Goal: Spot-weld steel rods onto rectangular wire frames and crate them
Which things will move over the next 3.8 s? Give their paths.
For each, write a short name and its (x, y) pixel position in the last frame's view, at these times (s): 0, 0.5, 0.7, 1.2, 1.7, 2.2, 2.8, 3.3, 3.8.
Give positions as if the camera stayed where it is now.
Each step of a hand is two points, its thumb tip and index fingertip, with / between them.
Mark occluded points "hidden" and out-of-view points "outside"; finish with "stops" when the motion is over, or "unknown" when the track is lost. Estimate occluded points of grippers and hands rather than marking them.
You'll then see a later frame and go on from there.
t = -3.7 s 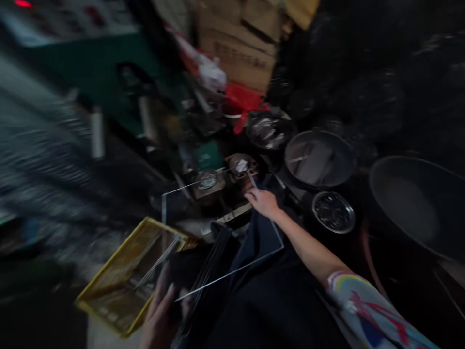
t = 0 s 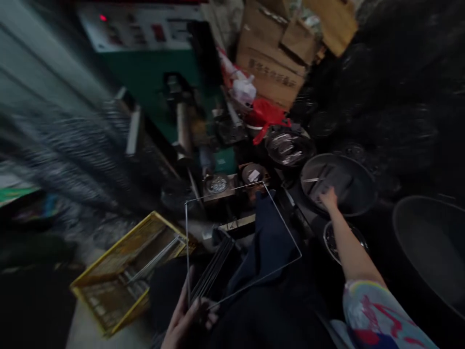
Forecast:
rectangular wire frame: (238, 242) (216, 248) (207, 247) (210, 244) (217, 238) (216, 232) (215, 227) (208, 213) (185, 175)
straight steel rod: hidden (210, 250) (202, 248) (209, 244) (218, 236) (219, 231) (217, 224) (208, 212) (183, 173)
left hand: (201, 296)/(189, 273) (174, 319)/(170, 290) (166, 328)/(163, 295) (168, 325)/(171, 290) (173, 318)/(172, 285) (175, 311)/(167, 283) (182, 304)/(171, 277) (178, 277)/(164, 254) (162, 216)/(152, 205)

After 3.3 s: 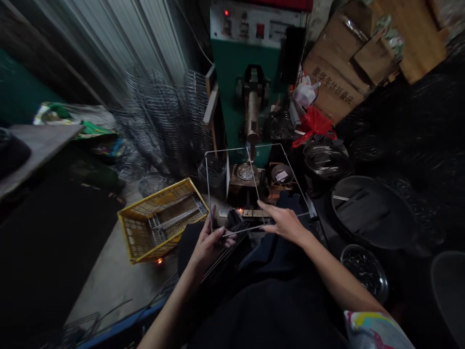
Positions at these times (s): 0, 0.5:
rectangular wire frame: (256, 189) (244, 153)
straight steel rod: (256, 188) (243, 151)
left hand: (226, 228)/(213, 209) (219, 179)/(209, 169)
right hand: (264, 226)/(258, 199) (260, 174)/(258, 167)

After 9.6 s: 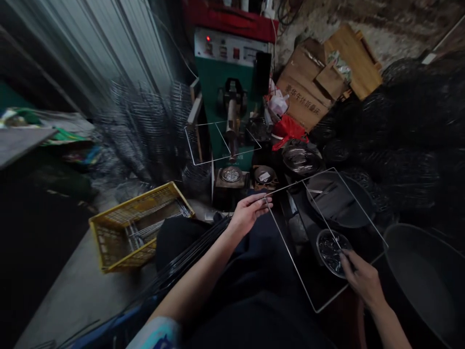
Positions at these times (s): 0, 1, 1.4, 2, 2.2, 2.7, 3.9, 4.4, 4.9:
wire frame with crossbar: (325, 231) (321, 229) (304, 232) (269, 234) (267, 232) (262, 228) (246, 233) (166, 253) (74, 330)
left hand: (265, 202)/(267, 195) (257, 203)/(258, 199) (262, 186)/(260, 177) (251, 170)/(251, 168) (249, 169)/(249, 166) (252, 166)/(251, 164) (202, 183)/(218, 172) (66, 214)/(83, 194) outside
right hand: (342, 258)/(338, 253) (348, 256)/(341, 250) (344, 265)/(334, 257) (303, 249)/(295, 244) (299, 247)/(292, 242) (297, 240)/(288, 237) (289, 228)/(275, 228) (229, 217)/(217, 224) (167, 237)/(160, 249)

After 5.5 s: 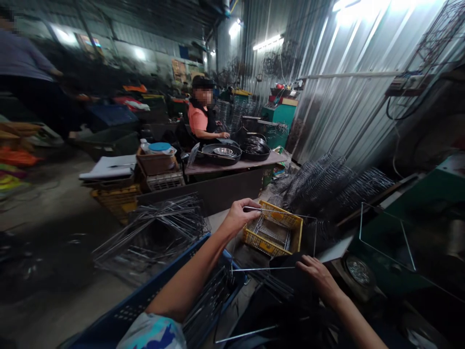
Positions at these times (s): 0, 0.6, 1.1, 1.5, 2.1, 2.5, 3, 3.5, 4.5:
wire frame with crossbar: (267, 269) (253, 268) (239, 269) (237, 268) (215, 269) (216, 263) (179, 269) (182, 274) (198, 279)
left hand: (262, 214)/(261, 209) (227, 208)/(227, 202) (209, 210)/(212, 203) (207, 210)/(210, 203) (178, 213)/(182, 207) (191, 209)/(193, 203) (141, 215)/(140, 208) (145, 220)/(147, 211) (160, 212)/(160, 209)
right hand: (309, 268)/(295, 265) (301, 262)/(288, 260) (287, 260)/(276, 258) (281, 260)/(272, 259) (258, 257)/(256, 262) (258, 253)/(261, 259) (223, 253)/(225, 257) (222, 256)/(227, 259) (244, 268)/(245, 269)

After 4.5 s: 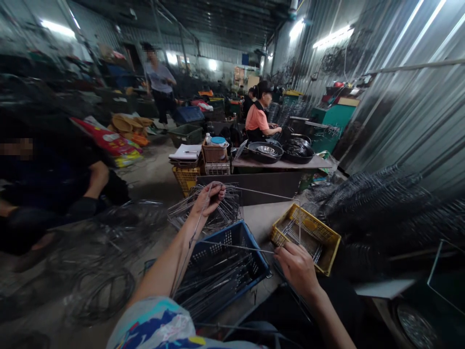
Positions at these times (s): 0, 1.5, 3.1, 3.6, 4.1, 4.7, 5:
wire frame with crossbar: (240, 247) (238, 231) (156, 147) (164, 122) hidden hidden hidden
left hand: (221, 188)/(220, 186) (212, 199)/(222, 204) (160, 152)/(160, 149) (142, 133)/(150, 138) (237, 193)/(236, 192) (306, 274)/(300, 272) (321, 270)/(313, 263)
right hand: (277, 253)/(277, 256) (270, 234)/(270, 237) (298, 257)/(297, 257) unknown

